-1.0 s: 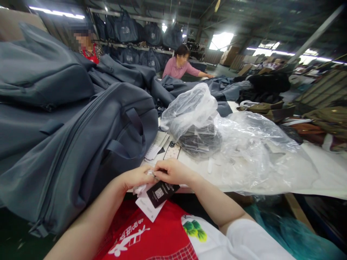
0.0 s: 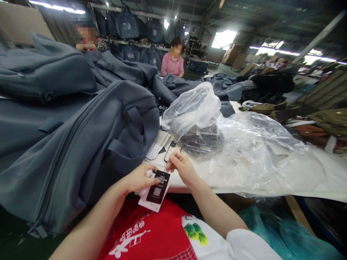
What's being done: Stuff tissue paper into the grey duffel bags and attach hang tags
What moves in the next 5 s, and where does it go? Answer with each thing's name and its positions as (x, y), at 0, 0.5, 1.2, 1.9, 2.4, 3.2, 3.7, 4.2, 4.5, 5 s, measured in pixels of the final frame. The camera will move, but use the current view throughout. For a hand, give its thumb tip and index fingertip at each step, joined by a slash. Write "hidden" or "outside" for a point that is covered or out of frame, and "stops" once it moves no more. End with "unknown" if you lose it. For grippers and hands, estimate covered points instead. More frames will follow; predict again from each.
grey duffel bag: (95, 153) (95, 153) (95, 153) (95, 153) (95, 153) (97, 153) (94, 161) (101, 158) stops
black and white hang tags: (156, 190) (153, 195) (154, 187) (153, 177) (149, 177) (94, 187) (84, 166) (85, 160) (81, 167) (77, 161)
crumpled white tissue wad: (147, 178) (144, 179) (145, 177) (142, 191) (143, 192) (79, 199) (59, 176) (63, 166) (61, 166) (55, 162)
left hand: (159, 182)/(161, 178) (156, 185)/(158, 175) (155, 182)/(157, 169) (154, 178)/(156, 174) (150, 176)/(153, 171) (90, 170)/(90, 175) (60, 146)/(65, 153) (63, 139)/(67, 147) (62, 145)/(63, 141) (53, 140)/(56, 142)
right hand: (170, 155)/(170, 160) (158, 180)/(155, 178) (157, 186)/(160, 180) (168, 170)/(171, 173) (148, 169)/(151, 176) (109, 128)/(106, 118) (74, 151)/(76, 151) (74, 137)/(71, 139) (81, 115)/(89, 119) (91, 132)/(81, 130)

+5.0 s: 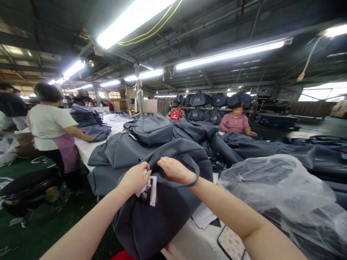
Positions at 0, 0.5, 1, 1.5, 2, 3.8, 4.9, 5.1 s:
grey duffel bag: (164, 195) (164, 196) (165, 194) (165, 193) (165, 194) (163, 196) (173, 187) (169, 193)
black and white hang tags: (152, 191) (154, 194) (157, 189) (161, 186) (161, 187) (173, 187) (176, 195) (176, 195)
crumpled white tissue wad: (144, 185) (145, 188) (145, 183) (147, 183) (145, 184) (143, 185) (73, 231) (107, 216)
left hand: (149, 171)/(149, 172) (156, 170)/(153, 169) (155, 165)/(155, 173) (157, 171)/(155, 170) (158, 171)/(156, 175) (151, 170)/(151, 174) (93, 206)/(88, 217) (118, 201)/(118, 202)
right hand: (164, 172)/(161, 168) (157, 167)/(161, 171) (162, 168)/(163, 166) (166, 170)/(163, 170) (168, 207)/(162, 195) (173, 190)/(175, 187) (186, 218)/(188, 225) (181, 208)/(180, 212)

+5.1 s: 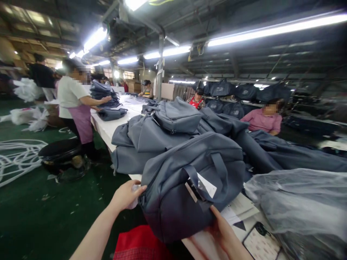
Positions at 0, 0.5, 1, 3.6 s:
grey duffel bag: (192, 186) (201, 181) (181, 86) (182, 96)
right hand: (207, 205)/(203, 206) (249, 203)/(244, 199) (220, 68)/(213, 71) (259, 149)/(259, 150)

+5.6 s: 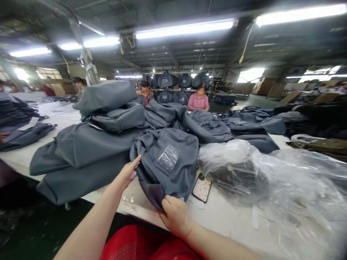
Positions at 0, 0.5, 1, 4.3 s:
crumpled white tissue wad: (133, 174) (122, 158) (118, 173) (111, 180)
grey duffel bag: (165, 166) (152, 163) (152, 170) (144, 179)
left hand: (142, 157)/(142, 165) (134, 150)/(136, 147) (132, 170)/(137, 166) (121, 165)/(122, 166)
right hand: (161, 212)/(163, 211) (148, 217)/(158, 214) (163, 139)/(165, 134) unknown

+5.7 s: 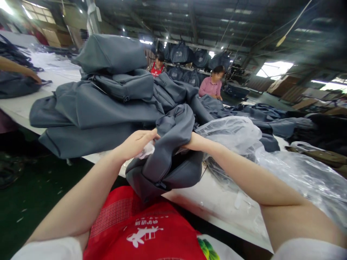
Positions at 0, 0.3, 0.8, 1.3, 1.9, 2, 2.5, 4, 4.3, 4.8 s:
crumpled white tissue wad: (146, 150) (152, 160) (174, 184) (92, 155) (118, 175) (116, 178) (163, 157) hidden hidden (181, 182)
grey duffel bag: (165, 155) (166, 156) (170, 157) (205, 130) (159, 158) (157, 159) (162, 172) (178, 162) (184, 160) (183, 163)
white tissue paper piece: hidden (196, 147) (202, 143) (229, 86) hidden hidden hidden hidden hidden hidden
left hand: (159, 132)/(160, 142) (165, 150)/(165, 143) (178, 182)/(182, 166) (107, 146)/(111, 140) (131, 168)/(124, 155) (130, 175)/(124, 159) (172, 141)/(172, 141) unknown
right hand: (176, 145)/(173, 135) (193, 144)/(191, 142) (194, 134)/(197, 138) (205, 74)/(205, 65) (200, 134)/(191, 134) (203, 138)/(194, 136) (208, 143)/(197, 141) (211, 144)/(206, 142) unknown

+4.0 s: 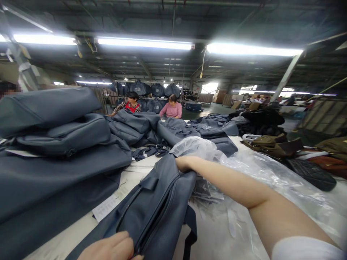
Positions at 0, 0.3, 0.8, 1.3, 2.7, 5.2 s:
crumpled white tissue wad: hidden hidden outside (145, 258) outside hidden
grey duffel bag: (152, 213) (152, 216) (151, 220) (148, 217) (133, 242) (135, 198)

